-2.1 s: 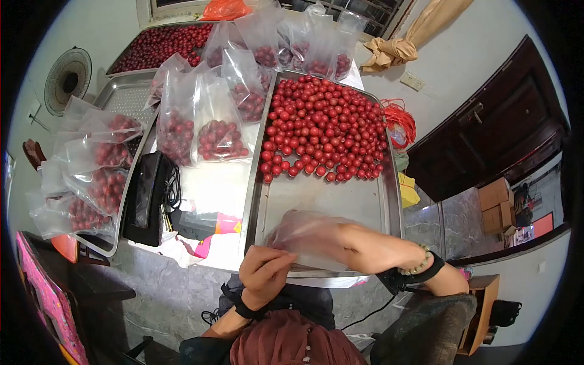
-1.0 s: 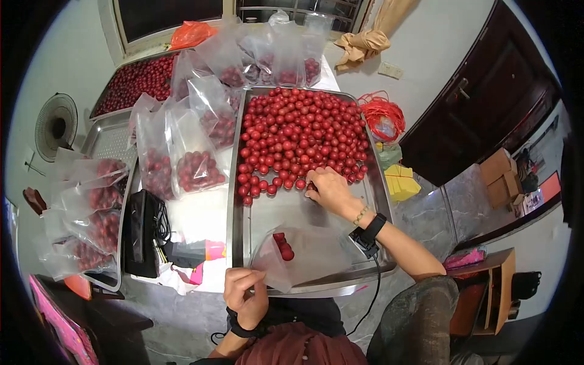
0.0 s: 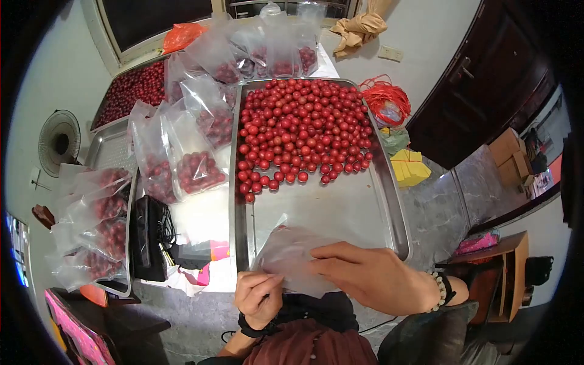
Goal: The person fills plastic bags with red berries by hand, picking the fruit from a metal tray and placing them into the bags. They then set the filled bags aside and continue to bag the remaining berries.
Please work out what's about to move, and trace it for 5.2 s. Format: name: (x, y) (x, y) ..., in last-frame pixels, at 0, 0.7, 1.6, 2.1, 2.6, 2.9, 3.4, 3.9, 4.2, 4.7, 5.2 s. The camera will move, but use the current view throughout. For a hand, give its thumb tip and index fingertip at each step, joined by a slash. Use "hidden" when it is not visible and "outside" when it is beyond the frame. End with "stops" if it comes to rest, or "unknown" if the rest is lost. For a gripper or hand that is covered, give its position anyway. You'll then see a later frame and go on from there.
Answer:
clear plastic bag: (294, 258) (313, 254) (268, 226) (253, 228) (266, 229) (270, 230) (283, 222) (288, 229) (297, 235) (305, 251) (310, 252)
red berry: (329, 220) (309, 238) hidden hidden hidden hidden hidden hidden hidden hidden hidden
red berry: hidden hidden hidden hidden hidden hidden (326, 180) (344, 176) (334, 253) (313, 259) hidden
left hand: (274, 277)/(277, 279) (299, 282)/(305, 281) (255, 260)/(249, 260) (248, 254)/(240, 251) (278, 258)/(246, 231) (275, 259)/(238, 242) (268, 261)/(256, 258) (270, 264)/(262, 264) (277, 268)/(269, 268) (284, 279)/(284, 278) (280, 280)/(276, 279)
right hand: (337, 282)/(314, 265) (322, 266)/(304, 233) (320, 270)/(311, 238) (302, 265)/(294, 231) (329, 253)/(317, 230) (340, 195)/(332, 181) (331, 188)/(325, 176) (347, 186)/(346, 170) (347, 261)/(332, 233) (326, 264)/(306, 257) (297, 268)/(276, 268)

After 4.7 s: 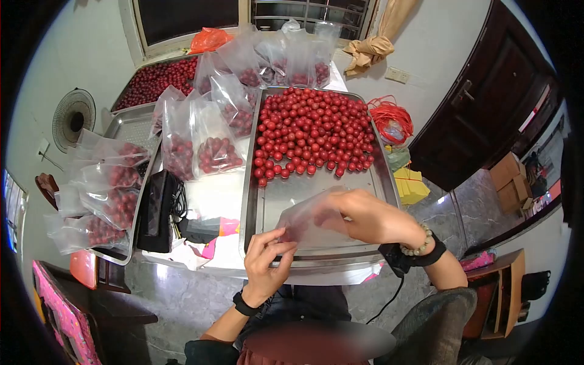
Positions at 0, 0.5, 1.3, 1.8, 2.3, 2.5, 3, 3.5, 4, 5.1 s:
clear plastic bag: (312, 221) (317, 222) (282, 193) (279, 191) (291, 195) (299, 202) (296, 220) (309, 231) (296, 216) (274, 194)
red berry: hidden hidden hidden (340, 171) (348, 152) (344, 170) (319, 214) hidden hidden hidden
left hand: (290, 248)/(291, 245) (286, 248)/(284, 244) (259, 227)/(254, 225) (258, 224)/(252, 224) (265, 230)/(259, 229) (270, 234)/(266, 232) (276, 242)/(274, 241) (287, 254)/(287, 254) (275, 242)/(272, 240) (269, 224)/(260, 218)
right hand: (332, 224)/(315, 216) (305, 232)/(286, 231) (350, 162)/(346, 159) (340, 178)/(342, 165) (347, 162)/(346, 148) (346, 182)/(336, 161) (324, 221)/(313, 208) (306, 243)/(294, 239) (323, 237)/(306, 225) (299, 209)/(288, 184)

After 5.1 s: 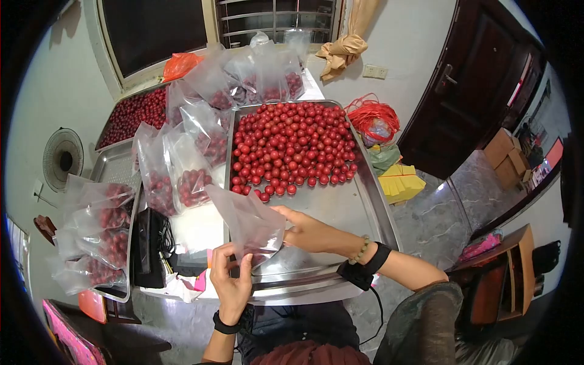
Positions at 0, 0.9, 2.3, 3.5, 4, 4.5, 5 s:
clear plastic bag: (251, 224) (253, 220) (279, 239) (258, 220) (256, 217) (262, 219) (269, 230)
red berry: hidden hidden hidden hidden (312, 179) (316, 154) (270, 219)
left hand: (249, 255)/(239, 250) (249, 254)/(241, 252) (257, 268)/(257, 266) (239, 255)/(238, 254) (238, 254)/(237, 254) (240, 255)/(239, 253) (249, 262)/(248, 257)
right hand: (278, 236)/(265, 211) (303, 177)/(308, 166) (290, 249)/(273, 243) (321, 175)/(318, 172) (308, 176)/(317, 168) (313, 160)/(315, 150) (280, 224)/(265, 208)

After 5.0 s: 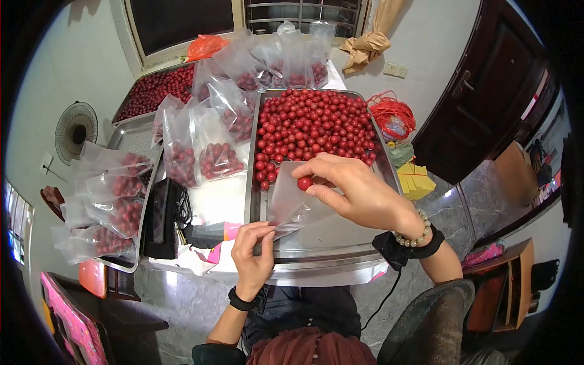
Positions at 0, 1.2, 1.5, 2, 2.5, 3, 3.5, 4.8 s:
clear plastic bag: (294, 203) (293, 207) (281, 191) (269, 188) (267, 188) (268, 188) (276, 187) (302, 209)
red berry: hidden hidden hidden hidden (334, 164) (333, 164) (338, 151) hidden
left hand: (271, 233)/(270, 228) (269, 233)/(269, 230) (257, 223)/(257, 222) (257, 222)/(255, 221) (258, 222)/(254, 223) (257, 223)/(254, 223) (261, 225)/(258, 224) (277, 238)/(276, 234)
right hand: (313, 189)/(301, 173) (301, 203)/(289, 203) (331, 150)/(319, 141) (303, 196)/(287, 184) (342, 167)/(337, 159) (332, 172)/(332, 158) (336, 157)/(339, 148) (314, 221)/(290, 221)

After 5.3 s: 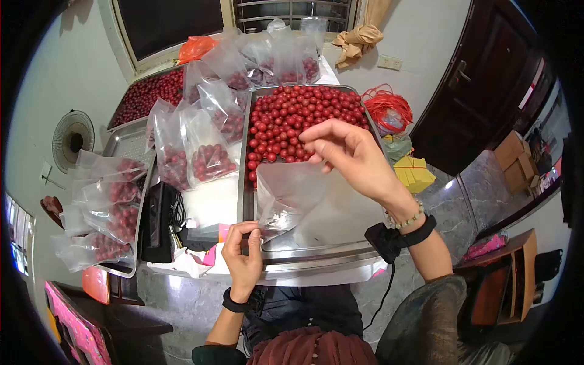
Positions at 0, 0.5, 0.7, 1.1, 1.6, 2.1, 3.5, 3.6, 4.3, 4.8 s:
clear plastic bag: (288, 196) (277, 188) (277, 189) (265, 186) (270, 185) (270, 186) (271, 186) (270, 186) (279, 184) (286, 193)
red berry: hidden hidden hidden hidden hidden hidden hidden hidden (346, 151) (308, 187)
left hand: (257, 230)/(257, 229) (248, 225)/(250, 224) (251, 226)/(251, 224) (249, 225)/(249, 221) (251, 220)/(252, 217) (251, 221)/(251, 219) (249, 221)/(251, 221) (250, 220)/(251, 220) (253, 221)/(253, 219) (264, 226)/(264, 223)
right hand: (315, 145)/(300, 143) (294, 181)/(281, 175) (289, 191)/(277, 190) (285, 181)/(280, 185) (317, 166)/(311, 158) (337, 162)/(343, 152) (369, 159)/(370, 152) (360, 160)/(362, 153) (345, 159)/(351, 149) (319, 197)/(302, 181)

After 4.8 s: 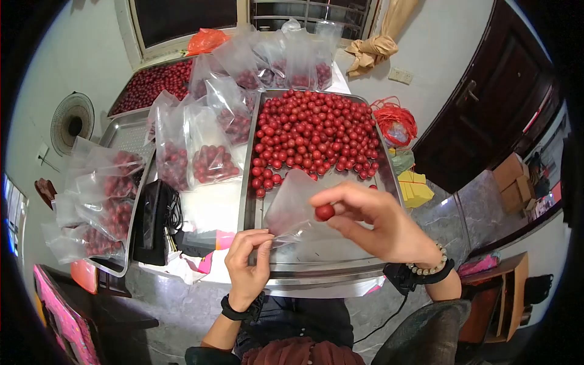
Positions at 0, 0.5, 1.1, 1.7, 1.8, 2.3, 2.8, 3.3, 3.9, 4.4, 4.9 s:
clear plastic bag: (294, 208) (306, 227) (305, 227) (310, 214) (312, 215) (311, 214) (306, 224) (305, 233) (304, 228) (306, 218) (308, 215)
red berry: (325, 212) (300, 230) hidden hidden hidden hidden hidden hidden hidden hidden hidden
red berry: hidden hidden hidden hidden hidden (361, 174) (372, 183) (321, 233) hidden hidden hidden
left hand: (268, 241)/(268, 238) (276, 251)/(278, 248) (273, 250)/(275, 248) (267, 246)/(268, 244) (267, 247)/(269, 244) (268, 245)/(268, 244) (271, 247)/(271, 243) (277, 252)/(279, 247) (274, 250)/(275, 247) (268, 246)/(268, 242) (266, 246)/(267, 244)
right hand: (336, 222)/(319, 205) (308, 237)/(296, 228) (312, 240)/(292, 230) (363, 164)/(352, 162) (362, 167)/(360, 165) (360, 181)/(367, 166) (372, 195)/(369, 173) (333, 239)/(322, 224) (305, 233)/(284, 223) (356, 178)/(338, 177) (369, 174)/(375, 168)

